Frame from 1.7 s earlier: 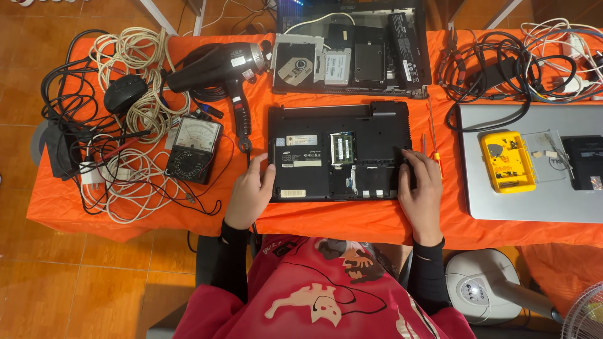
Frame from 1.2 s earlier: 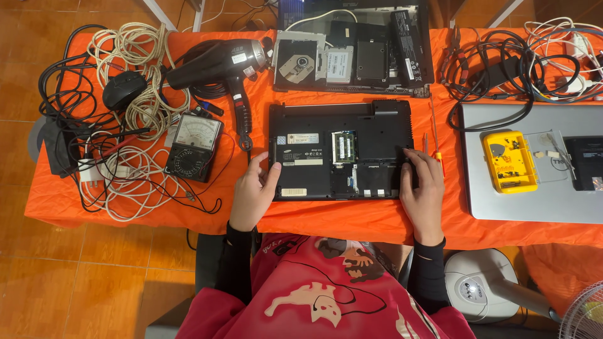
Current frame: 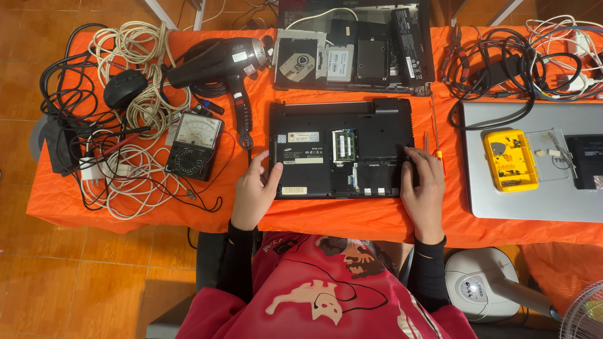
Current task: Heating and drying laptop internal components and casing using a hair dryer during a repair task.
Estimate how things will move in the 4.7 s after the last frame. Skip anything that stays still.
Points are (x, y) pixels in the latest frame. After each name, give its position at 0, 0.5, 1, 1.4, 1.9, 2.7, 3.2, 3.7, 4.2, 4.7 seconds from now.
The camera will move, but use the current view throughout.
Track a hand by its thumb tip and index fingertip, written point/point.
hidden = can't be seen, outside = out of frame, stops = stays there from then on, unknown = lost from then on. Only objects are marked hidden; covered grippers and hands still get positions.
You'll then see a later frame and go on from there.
left hand: (280, 166)/(269, 152) (281, 166)/(269, 152) (281, 166)/(270, 152) (269, 165)/(269, 150) (276, 168)/(270, 151) (299, 204)/(278, 179) (296, 196)/(274, 174) (289, 164)/(276, 142) (291, 163)/(278, 143) (285, 162)/(279, 145)
right hand: (407, 164)/(408, 150) (407, 165)/(409, 151) (408, 164)/(409, 150) (408, 164)/(409, 150) (407, 164)/(409, 150) (340, 204)/(345, 180) (416, 169)/(431, 153) (406, 173)/(420, 152) stops

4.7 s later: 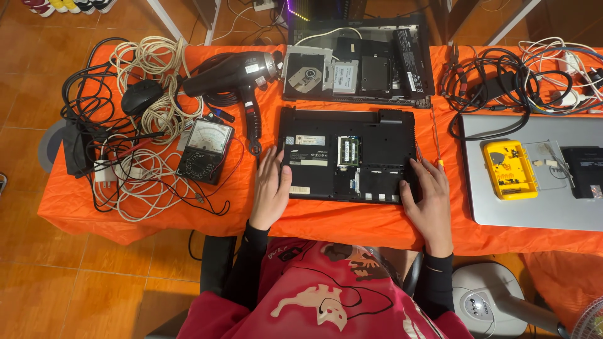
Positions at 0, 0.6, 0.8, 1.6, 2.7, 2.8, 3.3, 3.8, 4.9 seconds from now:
left hand: (287, 167)/(281, 151) (287, 170)/(281, 150) (290, 170)/(281, 152) (295, 169)/(279, 147) (283, 173)/(280, 154) (284, 173)/(282, 155) (281, 175)/(280, 156) (281, 170)/(281, 158) (270, 177)/(272, 161)
right hand: (404, 182)/(413, 162) (405, 183)/(411, 162) (405, 183)/(412, 161) (402, 179)/(407, 158) (404, 181)/(409, 159) (405, 180)/(408, 159) (405, 180)/(410, 159) (406, 180)/(410, 159) (327, 207)/(334, 175)

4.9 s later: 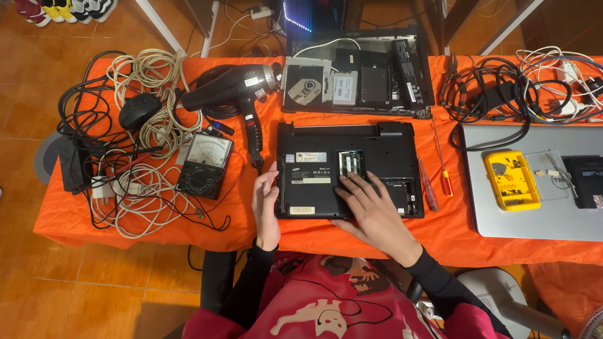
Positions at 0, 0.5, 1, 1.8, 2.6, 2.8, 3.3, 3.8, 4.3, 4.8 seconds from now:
left hand: (275, 190)/(275, 174) (277, 191)/(278, 176) (277, 192)/(279, 176) (288, 191)/(273, 168) (290, 191)/(277, 162) (288, 189)/(274, 163) (293, 190)/(280, 166) (297, 187)/(284, 165) (297, 186)/(285, 166) (293, 176)/(279, 160)
right hand: (333, 221)/(340, 188) (335, 223)/(345, 206) (334, 223)/(340, 199) (337, 222)/(342, 191) (341, 214)/(345, 170) (342, 211)/(346, 167) (330, 210)/(337, 169) (336, 209)/(341, 167) (337, 213)/(342, 172) (336, 215)/(342, 173)

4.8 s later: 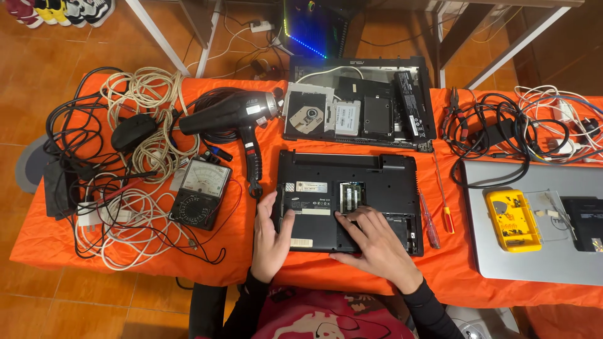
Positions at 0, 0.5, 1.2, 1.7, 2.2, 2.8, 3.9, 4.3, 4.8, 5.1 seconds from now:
left hand: (290, 211)/(276, 193) (289, 208)/(276, 191) (291, 209)/(278, 191) (292, 216)/(281, 188) (278, 208)/(275, 189) (301, 234)/(277, 191) (302, 253)/(276, 203) stops
right hand: (332, 255)/(339, 212) (383, 216)/(391, 195) (386, 206)/(411, 179) (386, 203)/(406, 181) (391, 203)/(408, 182) (336, 262)/(340, 228) (340, 258)/(344, 228) (341, 257)/(344, 225) (342, 257)/(347, 229) (345, 259)/(348, 225)

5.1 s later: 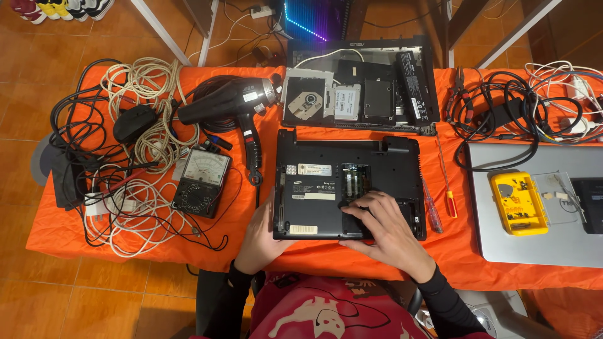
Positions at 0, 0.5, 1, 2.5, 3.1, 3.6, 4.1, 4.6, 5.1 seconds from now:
black laptop bottom cover: (349, 185) (372, 156) (483, 143) (514, 171) (512, 148) (410, 94) (372, 100) (361, 107) (348, 106)
left hand: (300, 236)/(273, 188) (303, 234)/(280, 189) (301, 233)/(282, 190) (302, 232)/(288, 191) (306, 209)/(295, 167) (332, 153)/(324, 117) (296, 131)/(295, 102) (287, 134)/(284, 116) (260, 122)/(266, 114)
right hand: (344, 243)/(346, 209) (375, 242)/(386, 196) (460, 230)/(475, 180) (510, 208)/(511, 202) (568, 187)/(552, 172) (436, 120)/(432, 107) (431, 123)/(412, 117) (406, 133)/(400, 119) (424, 127)/(404, 120)

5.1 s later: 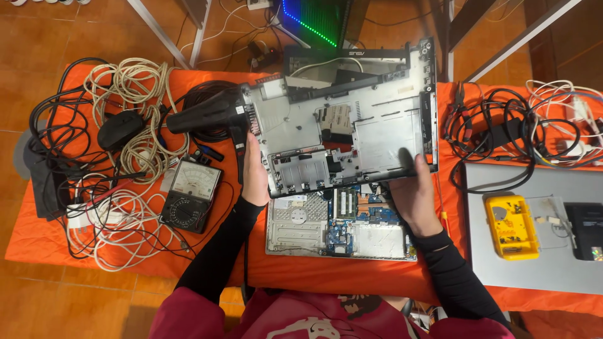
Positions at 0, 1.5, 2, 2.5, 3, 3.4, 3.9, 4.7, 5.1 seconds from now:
black laptop bottom cover: (343, 124) (342, 123) (343, 122) (344, 120) (339, 119) (330, 117) (324, 118) (269, 129) (212, 139)
left hand: (248, 140)/(256, 128) (248, 133)/(277, 125) (248, 135)/(276, 126) (248, 133)/(277, 125) (240, 131)/(266, 119) (219, 142)/(254, 145) (255, 188)/(261, 164) (233, 168)/(241, 144) (195, 166)/(184, 122)
right hand: (421, 157)/(400, 145) (435, 154)/(408, 138) (436, 153)/(411, 138) (436, 152)/(410, 136) (430, 153)/(411, 139) (418, 157)/(403, 144) (398, 179)/(395, 157) (421, 167)/(410, 148) (451, 169)/(445, 165)

